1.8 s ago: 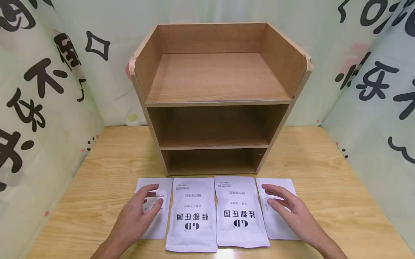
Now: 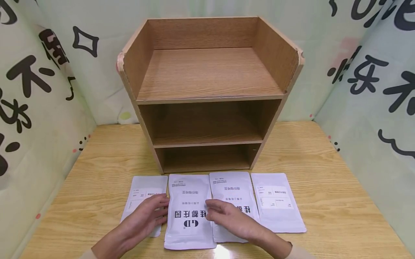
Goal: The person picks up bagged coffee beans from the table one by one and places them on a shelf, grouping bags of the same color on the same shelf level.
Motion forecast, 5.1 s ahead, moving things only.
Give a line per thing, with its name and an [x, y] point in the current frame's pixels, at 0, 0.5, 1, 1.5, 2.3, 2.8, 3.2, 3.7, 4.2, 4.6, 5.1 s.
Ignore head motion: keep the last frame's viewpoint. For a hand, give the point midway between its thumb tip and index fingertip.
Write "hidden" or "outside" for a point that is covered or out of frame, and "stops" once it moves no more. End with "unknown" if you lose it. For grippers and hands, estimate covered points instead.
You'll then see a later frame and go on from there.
large white coffee bag with black logo: [190, 210] [190, 209] [188, 208] [183, 204] [190, 204] [194, 195] [193, 189] [191, 182] [185, 181] [182, 181] [177, 179]
left hand: [175, 195] [187, 201] [186, 198] [180, 195] [187, 195] [179, 189] [180, 186] [185, 190] [180, 190] [174, 188] [165, 183]
right hand: [212, 205] [208, 208] [208, 208] [215, 197] [208, 199] [211, 188] [211, 182] [209, 174] [232, 174] [241, 186] [259, 188]

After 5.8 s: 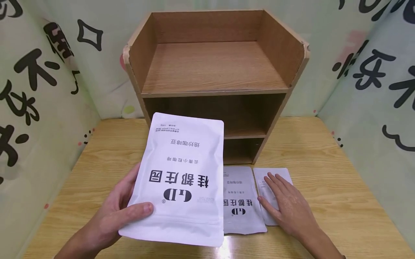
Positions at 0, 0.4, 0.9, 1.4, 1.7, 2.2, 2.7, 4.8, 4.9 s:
large white coffee bag with black logo: [180, 176] [175, 167] [172, 144] [170, 114] [171, 106] [173, 92] [172, 89] [182, 75] [182, 75]
left hand: [161, 179] [154, 170] [151, 150] [154, 124] [157, 113] [152, 91] [163, 105] [199, 143] [206, 131]
right hand: [266, 187] [267, 194] stops

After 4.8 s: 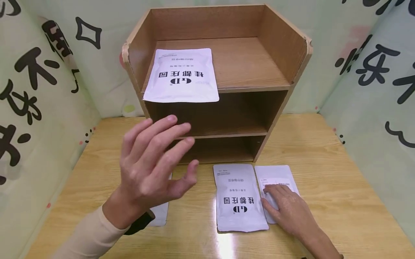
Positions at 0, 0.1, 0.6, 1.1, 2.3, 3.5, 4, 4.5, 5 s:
large white coffee bag with black logo: [182, 73] [182, 73] [182, 74] [182, 68] [182, 58] stops
left hand: [200, 143] [207, 131] [217, 111] [214, 103] [215, 90] [214, 160] [214, 165] [212, 170] [217, 178]
right hand: [267, 193] [266, 193] [267, 192] [266, 193] [266, 193] [264, 190] [268, 183] [269, 183] [266, 185]

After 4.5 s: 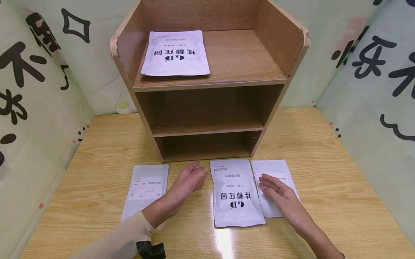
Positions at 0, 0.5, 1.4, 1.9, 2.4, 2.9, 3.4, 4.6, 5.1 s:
large white coffee bag with black logo: [235, 192] [235, 192] [231, 189] [232, 188] [231, 187] [232, 186] [234, 176] [247, 159] [250, 129]
left hand: [209, 167] [214, 174] [228, 176] [229, 177] [227, 176] [221, 176] [223, 175] [231, 159] [231, 131]
right hand: [266, 178] [263, 181] [258, 180] [257, 180] [247, 181] [249, 176] [251, 168] unknown

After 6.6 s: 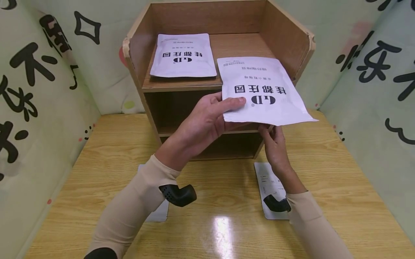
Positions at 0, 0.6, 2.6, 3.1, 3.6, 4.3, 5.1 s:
large white coffee bag with black logo: [259, 89] [258, 78] [256, 75] [254, 69] [251, 60] [247, 53] [247, 51]
left hand: [251, 99] [249, 86] [285, 118] [285, 108] [280, 100] [274, 91] [273, 90]

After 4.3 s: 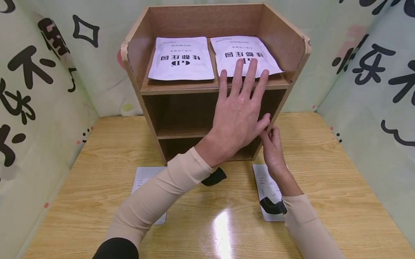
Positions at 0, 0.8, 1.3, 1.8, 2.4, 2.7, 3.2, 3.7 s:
small pale coffee bag with white label: [150, 192] [150, 192] [150, 192] [150, 192] [150, 192] [150, 192] [163, 195] [167, 196]
left hand: [271, 94] [270, 92] [263, 126] [226, 145] [161, 164] [148, 174] [147, 178] [154, 179]
right hand: [267, 125] [266, 125] [274, 131] [260, 151] [232, 171] [216, 180] [194, 189] [188, 192]

